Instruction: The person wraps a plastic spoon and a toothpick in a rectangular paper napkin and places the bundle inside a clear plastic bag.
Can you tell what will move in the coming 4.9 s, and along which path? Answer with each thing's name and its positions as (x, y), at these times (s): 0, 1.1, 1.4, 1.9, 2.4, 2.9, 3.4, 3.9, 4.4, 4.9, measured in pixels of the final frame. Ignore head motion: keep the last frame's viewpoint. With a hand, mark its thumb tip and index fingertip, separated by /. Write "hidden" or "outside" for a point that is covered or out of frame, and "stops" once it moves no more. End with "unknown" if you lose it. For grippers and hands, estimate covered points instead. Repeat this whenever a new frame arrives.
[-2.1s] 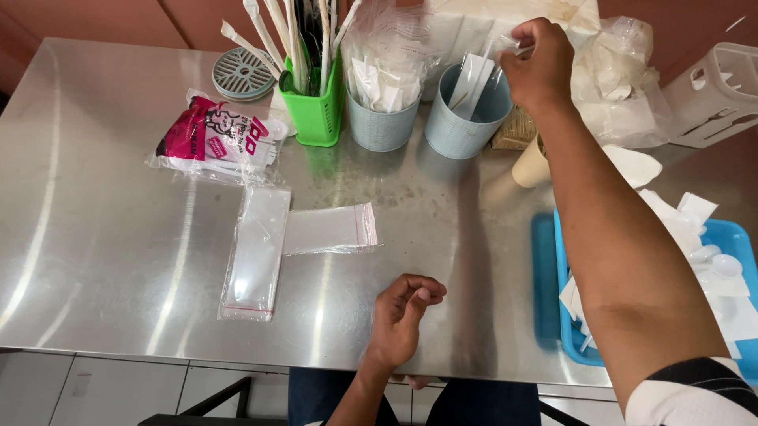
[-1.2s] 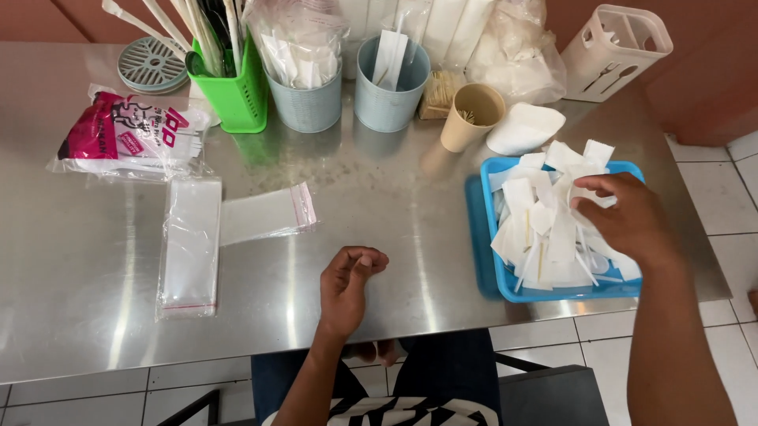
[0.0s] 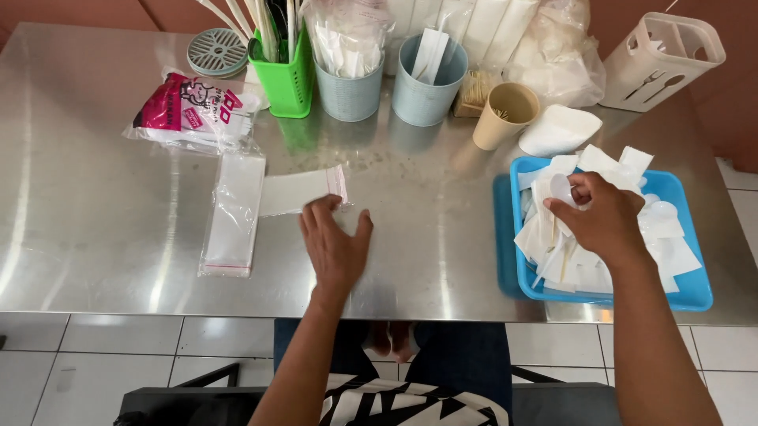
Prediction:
clear plastic bag: hidden (239, 206) (327, 233) (397, 263) (397, 266) (385, 244) (392, 253) (389, 259) stops
white plastic spoon: (564, 192) (546, 202) stops
left hand: (363, 216)/(339, 202) (261, 182)/(260, 193) (343, 236)/(345, 232) (422, 324)/(408, 283) (405, 258)/(412, 250) (384, 239)/(383, 239) (368, 237)/(378, 224) (345, 236)/(354, 219) (393, 249)/(375, 222) (337, 225)/(326, 219)
right hand: (547, 200)/(569, 185) (472, 265)/(473, 247) (408, 265)/(392, 262) (405, 264)/(398, 259) (412, 276)/(403, 269) (427, 269)/(428, 259) (439, 254)/(436, 251) stops

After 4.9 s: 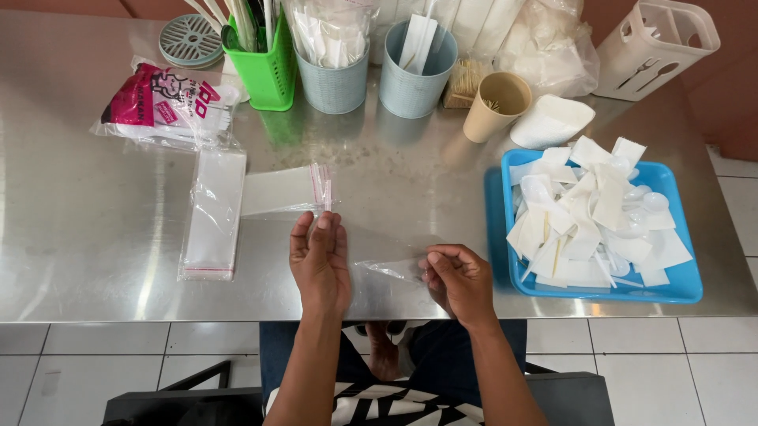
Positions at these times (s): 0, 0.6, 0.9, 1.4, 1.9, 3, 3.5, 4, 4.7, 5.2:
clear plastic bag: (374, 256) (380, 251) (374, 253) (378, 250) (376, 248) (316, 222) (244, 192) (262, 190) stops
white paper napkin: (609, 198) (609, 198) (609, 198) (609, 198) (609, 198) (606, 195) (638, 200) (398, 234) (405, 231) (411, 234)
left hand: (322, 224)/(310, 217) (351, 234)/(363, 224) (394, 252)/(397, 241) (384, 248)/(382, 243) (376, 243)/(380, 243) (323, 213)/(326, 219) (238, 213)/(192, 218) (412, 237)/(411, 245) (407, 243)/(410, 241) (416, 252)/(406, 245)
right hand: (431, 256)/(428, 248) (436, 254)/(434, 248) (430, 256)/(427, 249) (430, 260)/(430, 251) (430, 260)/(434, 240) (621, 221)/(621, 217) (654, 233)/(661, 231) (419, 253)/(411, 242) (414, 252)/(411, 238) (412, 250)/(406, 250)

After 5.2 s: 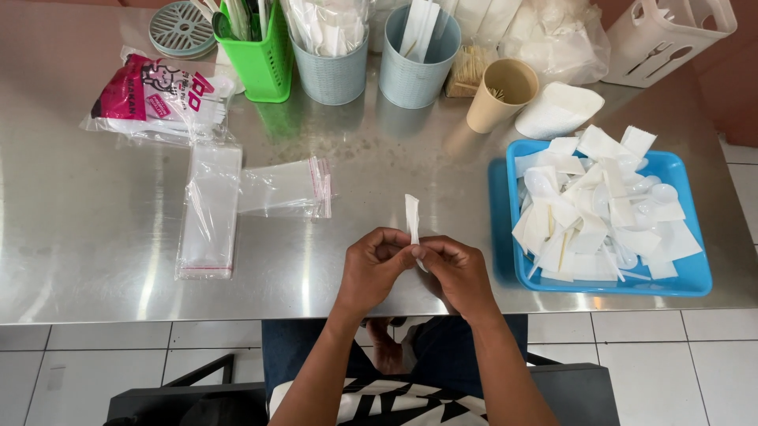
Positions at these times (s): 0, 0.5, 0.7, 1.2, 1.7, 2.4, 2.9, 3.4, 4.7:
white paper napkin: (415, 230) (416, 232) (415, 236) (409, 236) (411, 248) (420, 219) (464, 221) (454, 233) (404, 228)
left hand: (420, 249)/(410, 241) (415, 244)/(410, 247) (415, 246)/(408, 249) (413, 247)/(408, 251) (420, 257)/(406, 242) (336, 218)/(355, 204) (334, 214)/(387, 229) (412, 299)/(406, 222) (359, 228)/(360, 215)
right hand: (416, 247)/(410, 246) (430, 243)/(424, 244) (436, 236)/(441, 220) (419, 254)/(421, 251) (415, 238)/(414, 237) (464, 234)/(458, 229) (533, 222)/(526, 190) (496, 218)/(486, 202) (467, 223)/(470, 212)

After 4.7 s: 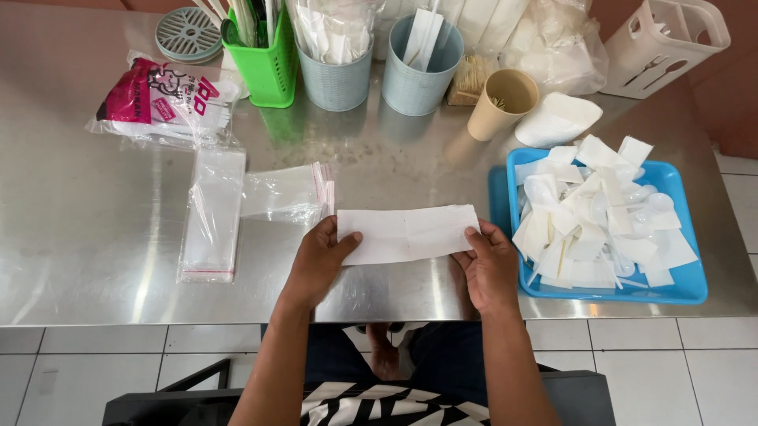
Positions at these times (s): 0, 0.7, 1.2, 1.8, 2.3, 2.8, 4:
white paper napkin: (407, 234) (409, 233) (409, 234) (411, 230) (378, 230) (378, 233) (389, 238)
left hand: (364, 233)/(363, 221) (353, 235)/(361, 215) (352, 239)/(359, 217) (327, 215)/(369, 207) (315, 214)/(368, 209) (368, 230)/(374, 213) (367, 237)/(375, 216)
right hand: (469, 229)/(472, 218) (471, 227)/(474, 218) (478, 227)/(477, 218) (482, 225)/(480, 213) (460, 234)/(424, 213) (444, 230)/(438, 214) (421, 235)/(418, 236)

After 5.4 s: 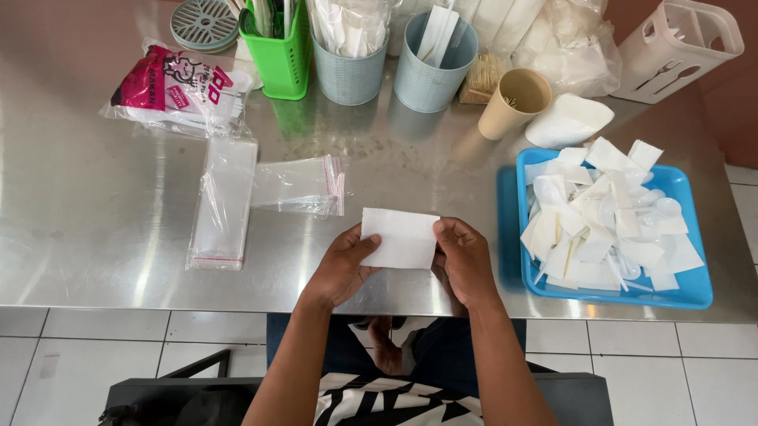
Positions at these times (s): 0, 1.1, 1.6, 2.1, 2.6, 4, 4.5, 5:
white paper napkin: (399, 239) (389, 231) (395, 235) (407, 247) (407, 248) (413, 249) stops
left hand: (380, 234)/(392, 221) (368, 230)/(379, 215) (383, 235)/(391, 217) (377, 237)/(384, 238) (382, 238)/(387, 217) (418, 239)/(410, 225) (405, 242)/(407, 233) (393, 249)/(396, 227)
right hand: (436, 221)/(428, 227) (428, 257)/(427, 214) (426, 239)/(425, 222) (435, 237)/(430, 230) (431, 237)/(432, 221) (435, 232)/(428, 220) (436, 234)/(431, 222) (423, 241)/(429, 220)

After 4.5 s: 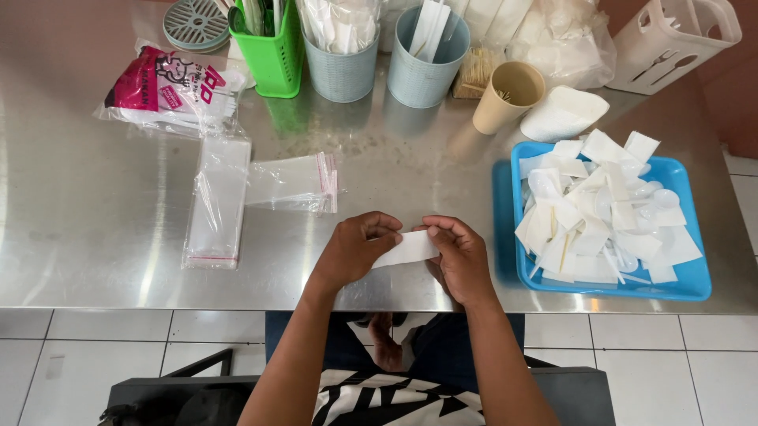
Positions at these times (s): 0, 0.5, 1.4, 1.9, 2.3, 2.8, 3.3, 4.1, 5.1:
clear plastic bag: (267, 181) (267, 181) (267, 181) (267, 181) (273, 184) (300, 187) (386, 194) (371, 224) (354, 215)
white paper napkin: (405, 247) (409, 249) (411, 240) (409, 237) (415, 229) (413, 224) (408, 225) (411, 231) (471, 230)
left hand: (398, 238)/(401, 229) (387, 245)/(391, 224) (389, 234)/(381, 207) (383, 234)/(385, 216) (333, 218)/(308, 202) (346, 223)/(348, 221) (409, 251)/(400, 238) (386, 217)/(391, 213) (371, 206)/(380, 216)
right hand: (431, 230)/(426, 218) (418, 236)/(423, 216) (444, 226)/(441, 204) (427, 235)/(424, 226) (432, 230)/(429, 217) (434, 235)/(418, 228) (426, 229)/(421, 222) (424, 234)/(419, 227) (474, 255)/(480, 246)

